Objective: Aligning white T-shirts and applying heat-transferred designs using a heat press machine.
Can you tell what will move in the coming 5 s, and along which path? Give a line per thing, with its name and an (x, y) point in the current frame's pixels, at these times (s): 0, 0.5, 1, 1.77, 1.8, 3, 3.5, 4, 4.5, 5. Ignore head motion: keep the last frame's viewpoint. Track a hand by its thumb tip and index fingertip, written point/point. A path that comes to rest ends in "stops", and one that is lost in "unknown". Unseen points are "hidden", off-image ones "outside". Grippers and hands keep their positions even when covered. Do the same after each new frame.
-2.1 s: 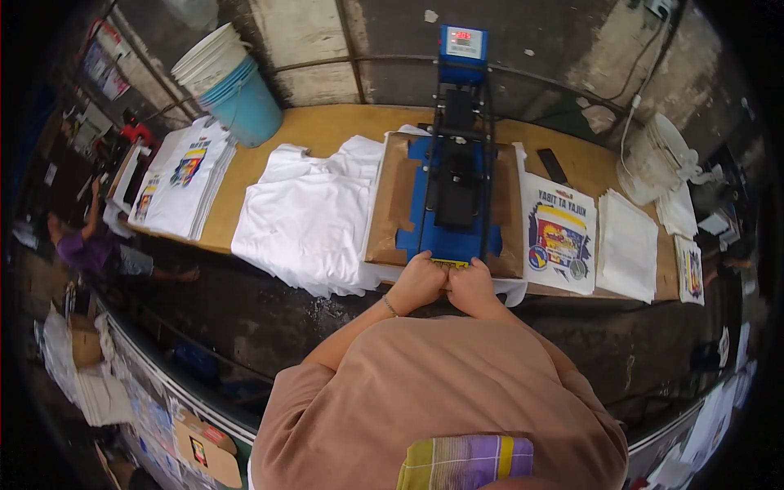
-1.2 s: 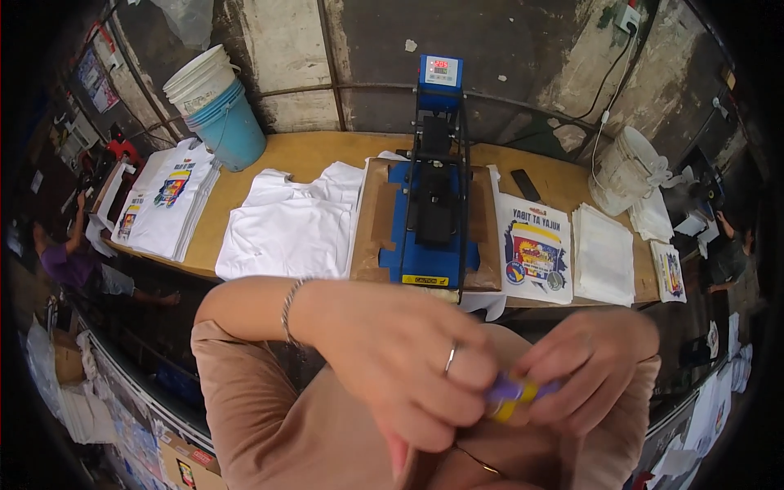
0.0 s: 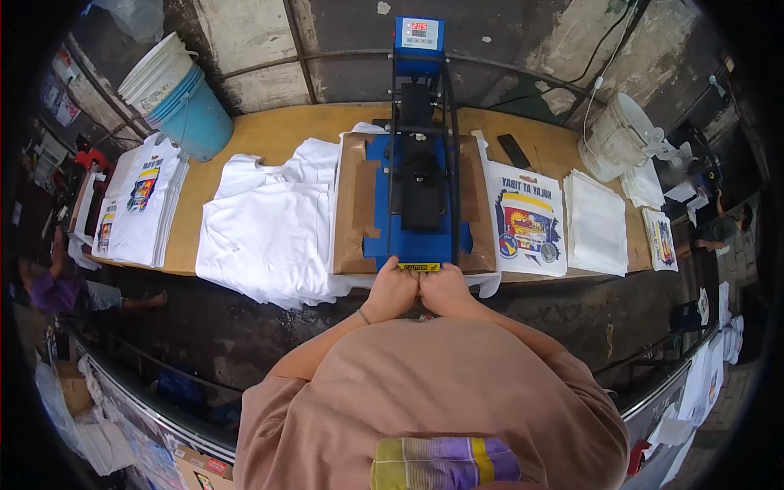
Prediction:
blue heat press platen with handle: (418, 206) (418, 204) (418, 202) (418, 202) (418, 202) (418, 201) (420, 201) (417, 202) (435, 155) (435, 155)
white transfer sheet: hidden hidden hidden hidden hidden hidden hidden hidden (381, 323) (420, 237)
left hand: (414, 289)/(408, 285) (413, 291)/(408, 285) (412, 292)/(409, 287) (416, 289)/(410, 286) (416, 288)/(409, 286) (412, 287)/(407, 284) (412, 291)/(409, 291) (423, 290)/(419, 286) (375, 321)/(355, 283) (341, 314)/(329, 293)
right hand: (425, 291)/(427, 286) (424, 296)/(429, 289) (425, 297)/(431, 293) (424, 291)/(427, 285) (424, 290)/(427, 285) (426, 287)/(431, 282) (429, 294)/(431, 285) (443, 293)/(447, 285) (581, 280)/(579, 272) (459, 244)/(479, 243)

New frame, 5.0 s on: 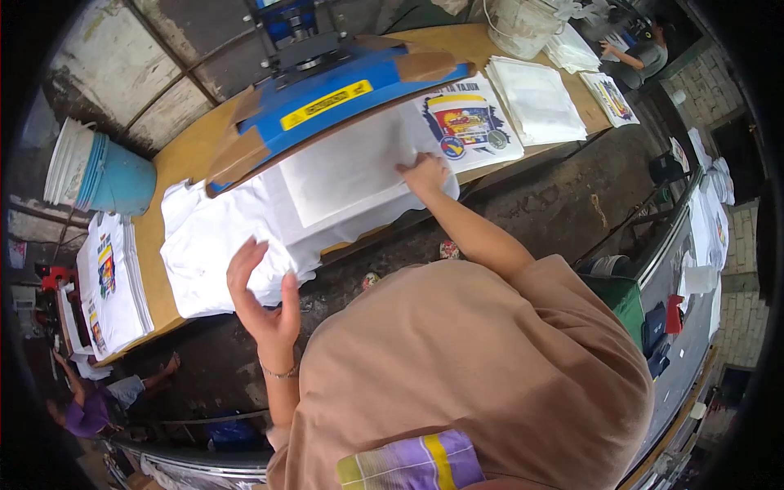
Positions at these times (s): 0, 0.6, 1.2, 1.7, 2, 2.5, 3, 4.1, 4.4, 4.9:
white T-shirt with printed design: (355, 211) (355, 211) (355, 211) (355, 211) (349, 187) outside outside outside outside outside
white transfer sheet: (349, 169) (510, 84) (531, 101) (537, 104) stops
left hand: (290, 274)/(264, 256) (443, 229)/(428, 215) (465, 256)/(453, 242) (270, 265)/(267, 262) (271, 238)/(288, 232) (265, 459)/(258, 443) outside outside outside (505, 441)/(512, 441)
right hand: (399, 164)/(419, 155) (544, 110)/(547, 109) (566, 127)/(565, 130) (483, 144)/(469, 148) (458, 163)/(446, 168) (357, 82)/(319, 104) (140, 470)/(144, 473) outside outside outside

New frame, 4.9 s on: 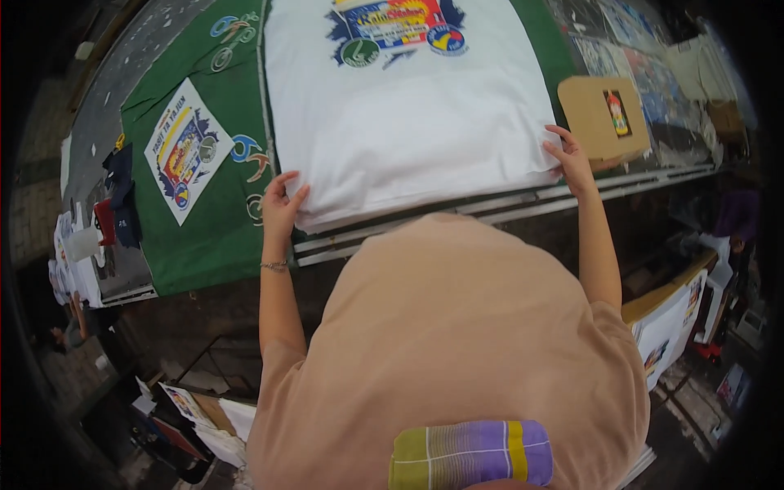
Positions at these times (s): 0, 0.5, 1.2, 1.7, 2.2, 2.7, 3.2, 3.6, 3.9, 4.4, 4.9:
white T-shirt with printed design: (410, 92) (439, 126) (558, 160) hidden hidden hidden hidden hidden hidden hidden hidden
plain white T-shirt: (539, 397) (539, 397) (539, 397) (525, 366) (552, 392) (564, 422) (460, 455) (435, 458) (433, 461) (422, 432) (429, 448)
left hand: (304, 185)/(294, 172) (291, 216)/(281, 190) (566, 234)/(575, 228) (594, 323)/(597, 321) (589, 369)/(590, 367) (593, 387)/(593, 385) (537, 418)/(542, 419) (513, 421)/(510, 426) (515, 441)/(512, 442) (502, 407)/(502, 402) (488, 408)/(485, 400)
right hand: (548, 140)/(549, 127) (554, 174)/(560, 159) (549, 376)/(548, 378) (476, 413)/(469, 417) (478, 425)/(473, 427) (475, 440)/(472, 442) (338, 442)/(333, 442) (316, 452)/(309, 450) (325, 476)/(319, 476) (341, 433)/(336, 430) (349, 429)/(351, 422)

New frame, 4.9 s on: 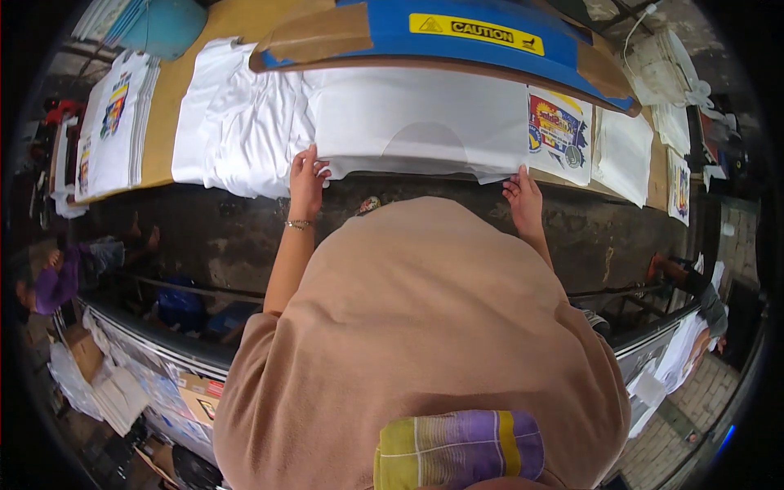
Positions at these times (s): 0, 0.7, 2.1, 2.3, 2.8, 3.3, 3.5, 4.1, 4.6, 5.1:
plain white T-shirt: (419, 122) (416, 116) (428, 97) (435, 84) (436, 94) (418, 142) (401, 137) (343, 87) stops
printed transfer sheet: (559, 132) (559, 132) (559, 132) (559, 132) (559, 132) (559, 132) (559, 132) (559, 132) (581, 134) (577, 133)
left hand: (311, 146)/(316, 152) (302, 152)/(310, 156) (324, 1)/outside outside (327, 11)/(347, 17) (305, 138)/(325, 143) (315, 145)/(325, 145) (356, 213)/(359, 218) (424, 213)/(419, 217) (440, 220)/(434, 223)
right hand: (525, 168)/(517, 174) (533, 167)/(529, 169) (542, 34)/(544, 25) (541, 16)/(538, 14) (535, 45)/(523, 45) (538, 164)/(526, 162) (513, 163)/(512, 162) (566, 172)/(580, 176) (566, 170)/(582, 167) (567, 169)/(575, 167)

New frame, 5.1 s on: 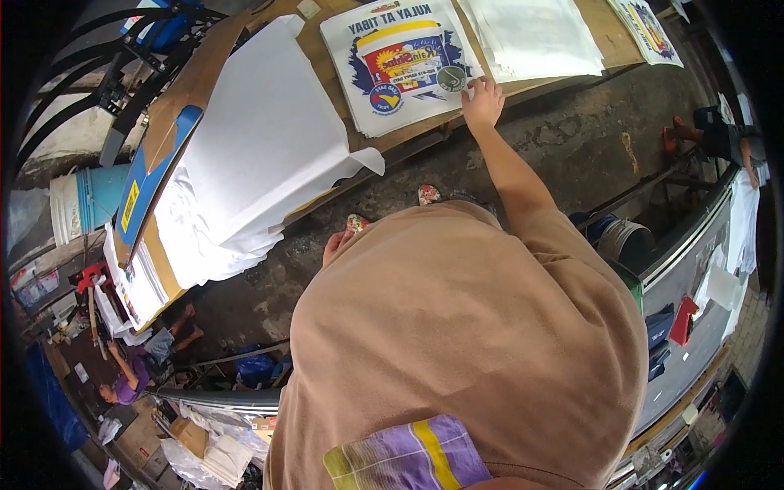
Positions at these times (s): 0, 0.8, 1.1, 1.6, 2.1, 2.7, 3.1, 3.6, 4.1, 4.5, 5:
blue heat press platen with handle: (159, 153) (159, 153) (159, 153) (159, 153) (159, 153) (159, 153) (159, 153) (159, 153) (159, 153) (167, 161) (178, 173)
printed transfer sheet: (402, 64) (303, 149) (262, 190) (255, 170) (260, 160) (264, 159) (277, 139) (261, 144) stops
left hand: (349, 230)/(351, 233) (284, 158)/(288, 159) (240, 212)/(247, 208) (225, 192)/(222, 183) (225, 187)/(224, 176) (224, 187)/(223, 177) (218, 186)/(232, 184) (204, 212)/(207, 204) (231, 216)/(219, 208) (237, 214)/(224, 206) unknown
right hand: (465, 92)/(472, 84) (346, 190)/(342, 162) (355, 174)/(379, 142) (327, 131)/(326, 114) (336, 118)/(334, 104) (339, 116)/(338, 102) (360, 70)/(367, 75) (382, 71)/(372, 56) (334, 149)/(328, 135) (331, 153)/(323, 137) unknown

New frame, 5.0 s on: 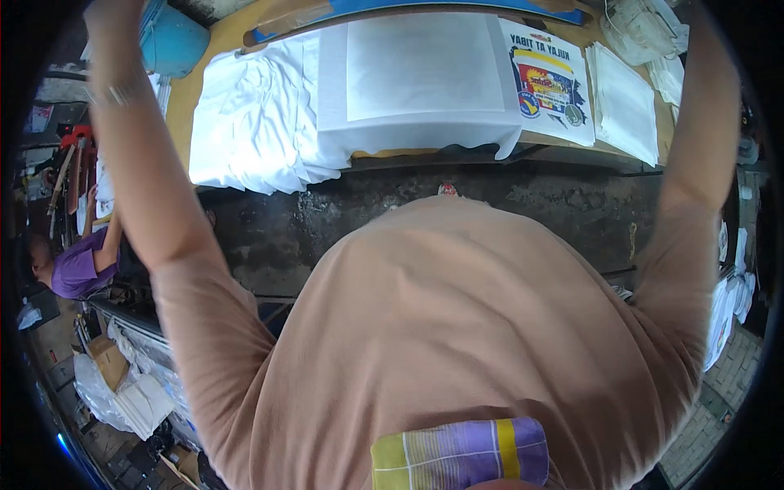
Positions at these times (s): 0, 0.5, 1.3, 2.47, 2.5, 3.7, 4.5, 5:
blue heat press platen with handle: (482, 13) (421, 39) (407, 46) (353, 35) (349, 33) (165, 115) stops
plain white T-shirt: (260, 120) (260, 120) (260, 120) (260, 120) (260, 120) (267, 119) (148, 86) (126, 58)

